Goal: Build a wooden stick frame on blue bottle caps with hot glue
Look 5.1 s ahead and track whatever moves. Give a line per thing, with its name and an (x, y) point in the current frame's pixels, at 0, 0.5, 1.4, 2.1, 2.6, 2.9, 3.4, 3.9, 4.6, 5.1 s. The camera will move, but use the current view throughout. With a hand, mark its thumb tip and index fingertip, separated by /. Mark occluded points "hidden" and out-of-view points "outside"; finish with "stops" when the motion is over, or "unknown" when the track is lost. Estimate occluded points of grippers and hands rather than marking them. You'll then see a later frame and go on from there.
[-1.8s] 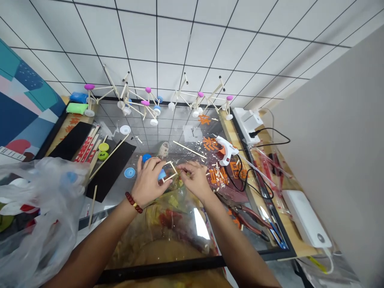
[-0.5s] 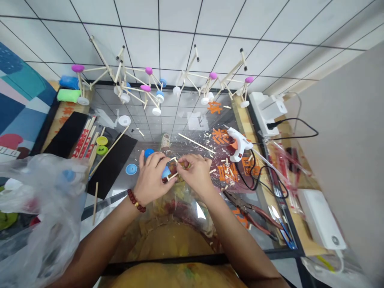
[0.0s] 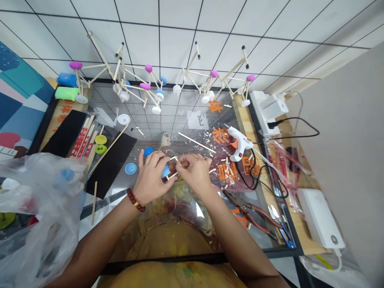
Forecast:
left hand: (174, 175)/(172, 161) (175, 175)/(172, 161) (175, 176)/(172, 156) (174, 177)/(173, 159) (174, 175)/(172, 160) (175, 175)/(173, 160) (176, 178)/(172, 160) (176, 178)/(173, 160) (176, 179)/(173, 160) (175, 178)/(175, 172)
right hand: (181, 163)/(180, 166) (190, 157)/(186, 158) (190, 168)/(188, 171) (194, 168)/(182, 162) (192, 172)/(181, 167) (192, 172)/(180, 167) (190, 173)/(180, 166) (191, 171)/(177, 164) (191, 170)/(188, 171) (193, 171)/(182, 163)

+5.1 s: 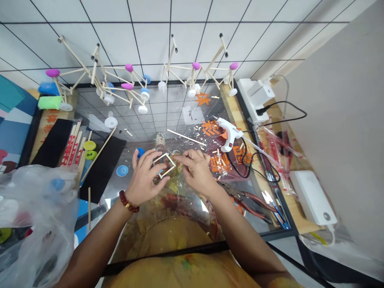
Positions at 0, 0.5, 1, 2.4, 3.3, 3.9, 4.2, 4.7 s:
left hand: (167, 176)/(167, 169) (169, 176)/(168, 163) (167, 172)/(166, 160) (166, 161)/(164, 162) (170, 161)/(169, 162) stops
right hand: (185, 167)/(173, 160) (183, 159)/(178, 159) (182, 163)/(178, 164) (182, 159)/(183, 160) (179, 165)/(177, 169) (177, 164)/(176, 168) (181, 159)/(175, 160) (178, 163)/(175, 166)

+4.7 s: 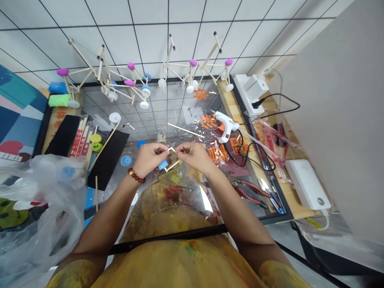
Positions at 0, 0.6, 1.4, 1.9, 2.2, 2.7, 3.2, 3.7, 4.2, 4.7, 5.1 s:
left hand: (169, 151)/(170, 152) (168, 152)/(169, 149) (168, 154)/(165, 143) (173, 139)/(166, 147) (176, 152)/(159, 158) (170, 162)/(161, 164) (167, 159)/(166, 154) (165, 159)/(166, 148) (169, 160)/(169, 154) (169, 162)/(170, 158) (171, 161)/(169, 158)
right hand: (178, 153)/(175, 156) (181, 149)/(176, 150) (176, 160)/(174, 160) (178, 157)/(176, 158) (177, 158)/(174, 157) (176, 160)/(170, 157) (174, 160)/(169, 157) (176, 158)/(172, 158) stops

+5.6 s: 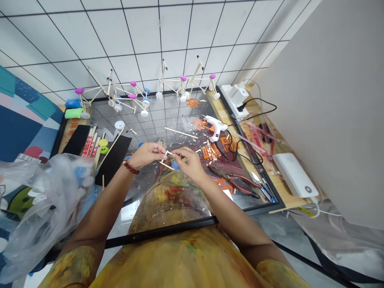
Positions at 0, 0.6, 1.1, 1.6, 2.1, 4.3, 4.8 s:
wooden stick frame with blue bottle caps: (170, 161) (169, 162) (170, 162) (170, 162) (168, 160) (187, 141) (172, 154)
left hand: (169, 159)/(166, 155) (168, 158)/(165, 156) (165, 155)/(164, 158) (163, 155)/(163, 158) (160, 144)/(162, 145) (140, 132)/(130, 123) (170, 149)/(170, 149)
right hand: (174, 155)/(170, 155) (174, 156)/(169, 156) (173, 156)/(169, 156) (173, 155)/(169, 156) (173, 155)/(170, 156) (194, 143)/(194, 145) (178, 154)/(180, 153)

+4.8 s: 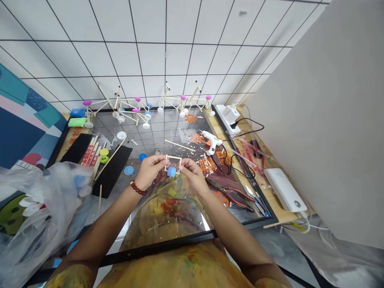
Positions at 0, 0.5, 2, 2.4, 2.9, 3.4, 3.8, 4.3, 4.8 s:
wooden stick frame with blue bottle caps: (173, 166) (177, 172) (177, 168) (176, 170) (175, 171) (175, 173) (176, 173) (176, 174) (178, 167)
left hand: (171, 161)/(170, 160) (177, 168)/(176, 166) (176, 166)/(173, 157) (171, 165)/(175, 165) (174, 164)/(176, 165) (177, 165)/(176, 167) (178, 166)/(176, 168) (178, 167)/(176, 169) (170, 157)/(173, 159)
right hand: (179, 166)/(180, 165) (177, 167)/(176, 165) (180, 165)/(180, 160) (176, 169)/(180, 155) (178, 168)/(176, 170) (178, 168)/(176, 169) (178, 168)/(176, 169) (178, 168)/(175, 170) (182, 163)/(181, 162)

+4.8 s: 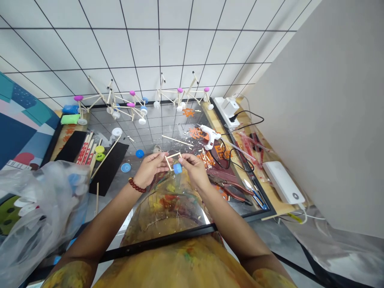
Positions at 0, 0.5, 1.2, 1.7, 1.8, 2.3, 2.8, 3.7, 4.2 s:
wooden stick frame with blue bottle caps: (175, 162) (174, 163) (173, 163) (173, 163) (173, 164) (173, 165) (170, 169) (170, 171) (171, 172)
left hand: (167, 153)/(170, 154) (169, 158)/(165, 151) (166, 160)/(168, 157) (166, 160)/(169, 160) (167, 160)/(169, 160) (165, 158)/(170, 158) (170, 161)/(172, 162) (170, 166)/(171, 164) (168, 169)/(169, 165)
right hand: (179, 158)/(179, 158) (177, 159)/(178, 160) (176, 161)/(177, 161) (176, 162)/(177, 161) (175, 162)/(177, 161) (175, 162)/(176, 160) (173, 165)/(171, 164) stops

